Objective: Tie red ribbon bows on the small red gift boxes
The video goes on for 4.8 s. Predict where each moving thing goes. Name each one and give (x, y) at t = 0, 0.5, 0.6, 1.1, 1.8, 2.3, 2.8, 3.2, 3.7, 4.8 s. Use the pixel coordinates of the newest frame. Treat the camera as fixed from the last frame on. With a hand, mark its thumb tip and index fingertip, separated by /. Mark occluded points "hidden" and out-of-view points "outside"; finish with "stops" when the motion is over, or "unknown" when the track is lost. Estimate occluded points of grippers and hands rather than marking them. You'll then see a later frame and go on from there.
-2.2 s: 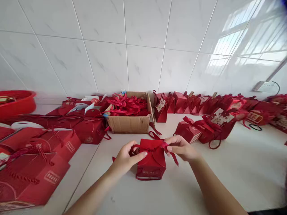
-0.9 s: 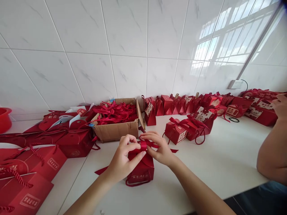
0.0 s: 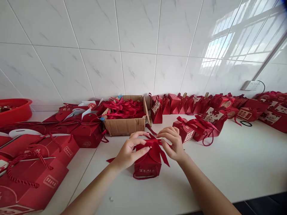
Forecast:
small red gift box: (148, 159) (147, 161) (147, 161) (147, 162) (146, 160) (145, 163) (145, 163) (146, 164) (147, 164) (145, 166)
red satin ribbon: (153, 143) (149, 143) (149, 143) (147, 141) (147, 150) (147, 148) (142, 146) (144, 146) (145, 146) (149, 146)
left hand: (149, 147)/(151, 149) (148, 147)/(150, 147) (148, 148)/(150, 148) (148, 144)/(149, 141) (143, 145)/(134, 146) (142, 146)/(132, 151) (134, 149)/(131, 151) (143, 151)/(133, 162) (154, 136)/(154, 149) (152, 140)/(157, 140)
right hand: (162, 140)/(157, 140) (154, 140)/(151, 137) (155, 139)/(152, 139) (147, 151)/(147, 148) (149, 151)/(146, 153) (148, 148)/(148, 153) (146, 147)/(145, 154) (146, 147)/(143, 149) (149, 153)/(146, 156) (150, 151)/(153, 158)

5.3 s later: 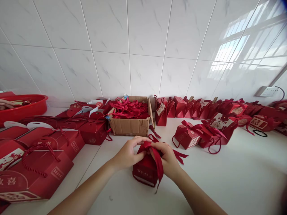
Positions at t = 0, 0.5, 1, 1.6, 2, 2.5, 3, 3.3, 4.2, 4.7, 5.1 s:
red satin ribbon: (150, 148) (146, 150) (146, 149) (145, 149) (146, 148) (146, 146) (148, 147) (148, 147) (151, 146) (155, 141) (153, 142)
left hand: (146, 153)/(151, 142) (145, 149)/(146, 138) (146, 148)/(145, 147) (132, 151)/(137, 158) (142, 148)/(138, 148) (142, 151)/(142, 156) (142, 146)/(149, 152) (142, 148)/(151, 152) (147, 143)/(158, 135) (156, 133)/(166, 127) (155, 128)/(153, 130)
right hand: (149, 150)/(146, 156) (150, 151)/(146, 155) (150, 149)/(146, 152) (150, 149)/(148, 155) (150, 149)/(147, 155) (149, 149)/(148, 150) (149, 151)/(144, 156) (150, 149)/(148, 147) (149, 153)/(153, 154) stops

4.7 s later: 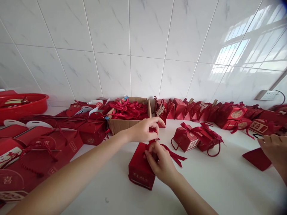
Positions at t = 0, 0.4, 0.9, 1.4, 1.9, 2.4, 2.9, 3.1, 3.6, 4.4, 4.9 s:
small red gift box: (143, 167) (142, 168) (142, 169) (141, 169) (141, 170) (141, 169) (143, 168) (142, 170) (140, 168) (144, 159) (144, 161)
red satin ribbon: (153, 143) (151, 144) (148, 147) (146, 149) (145, 148) (144, 149) (145, 148) (145, 149) (144, 145) (149, 142) (149, 144)
left hand: (154, 134)/(165, 129) (153, 130)/(152, 131) (148, 145)/(150, 147) (145, 151)/(143, 149) (144, 151)/(143, 150) (145, 151)/(145, 149) (143, 150)/(145, 148) (144, 150)/(145, 147) (143, 152)/(141, 151) (145, 147)/(144, 149) (141, 148)/(143, 147)
right hand: (148, 154)/(151, 156) (149, 155)/(151, 158) (148, 155)/(147, 153) (148, 153)/(147, 149) (149, 152)/(147, 150) (146, 156)/(144, 149) (148, 153)/(147, 156) (147, 153)/(145, 159) (147, 149)/(145, 158) (149, 147)/(146, 149) (154, 148)/(153, 146)

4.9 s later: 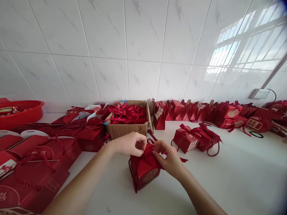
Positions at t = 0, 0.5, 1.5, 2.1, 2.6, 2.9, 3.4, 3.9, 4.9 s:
left hand: (142, 153)/(143, 152) (142, 153)/(144, 152) (140, 151)/(142, 148) (143, 147)/(144, 149) (146, 147)/(143, 150) (146, 143)/(144, 147) (143, 149)/(136, 154) (145, 150)/(141, 153) (142, 150)/(141, 151)
right hand: (155, 152)/(153, 150) (155, 151)/(153, 145) (157, 147)/(145, 155) (162, 151)/(142, 160) (161, 151)/(144, 159) (160, 153)/(144, 160) stops

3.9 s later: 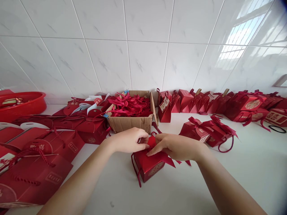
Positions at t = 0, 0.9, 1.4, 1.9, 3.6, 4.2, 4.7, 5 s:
left hand: (149, 147)/(144, 149) (145, 147)/(144, 147) (146, 149)/(142, 149) (148, 148)/(144, 149) (156, 142)/(141, 147) (154, 142)/(141, 147) (155, 140)/(142, 146) (148, 140)/(140, 145)

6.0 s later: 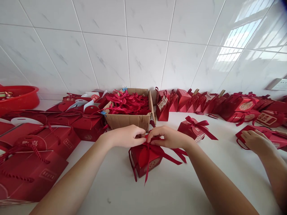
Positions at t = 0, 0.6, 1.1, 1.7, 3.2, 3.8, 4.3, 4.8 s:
small red gift box: (147, 155) (146, 155) (147, 154) (150, 154) (147, 160) (147, 161) (145, 163) (144, 165)
red satin ribbon: (147, 145) (148, 145) (150, 142) (153, 142) (151, 146) (150, 148) (149, 149) (151, 151)
left hand: (146, 140)/(140, 145) (145, 138)/(138, 142) (149, 137)/(140, 140) (155, 141)/(144, 140) (150, 143)/(140, 149) (146, 141)/(140, 151) (147, 143)/(136, 151) (150, 150)/(131, 152)
right hand: (153, 143)/(147, 145) (151, 149)/(142, 153) (151, 140)/(146, 141) (158, 140)/(156, 139) (154, 138)/(156, 138) (158, 147)/(158, 141) (155, 150)/(162, 149) (155, 150)/(161, 150)

